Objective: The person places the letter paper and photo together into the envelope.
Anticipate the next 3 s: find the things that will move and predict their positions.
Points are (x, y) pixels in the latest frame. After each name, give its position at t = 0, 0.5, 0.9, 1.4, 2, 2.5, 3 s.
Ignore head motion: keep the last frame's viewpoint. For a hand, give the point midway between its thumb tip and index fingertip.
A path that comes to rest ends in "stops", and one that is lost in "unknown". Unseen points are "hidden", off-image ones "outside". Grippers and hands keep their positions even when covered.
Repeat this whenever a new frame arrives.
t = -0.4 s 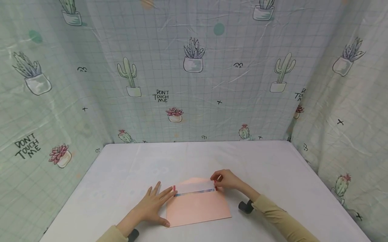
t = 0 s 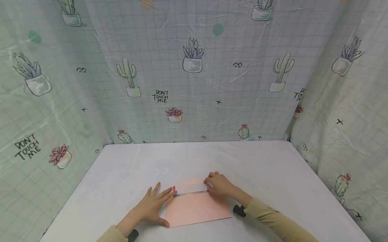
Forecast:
white letter paper with photo: (194, 189) (192, 188) (189, 189) (189, 190) (186, 194) stops
right hand: (205, 187) (194, 189) (191, 190) (190, 193) (190, 199) (191, 201) (191, 202)

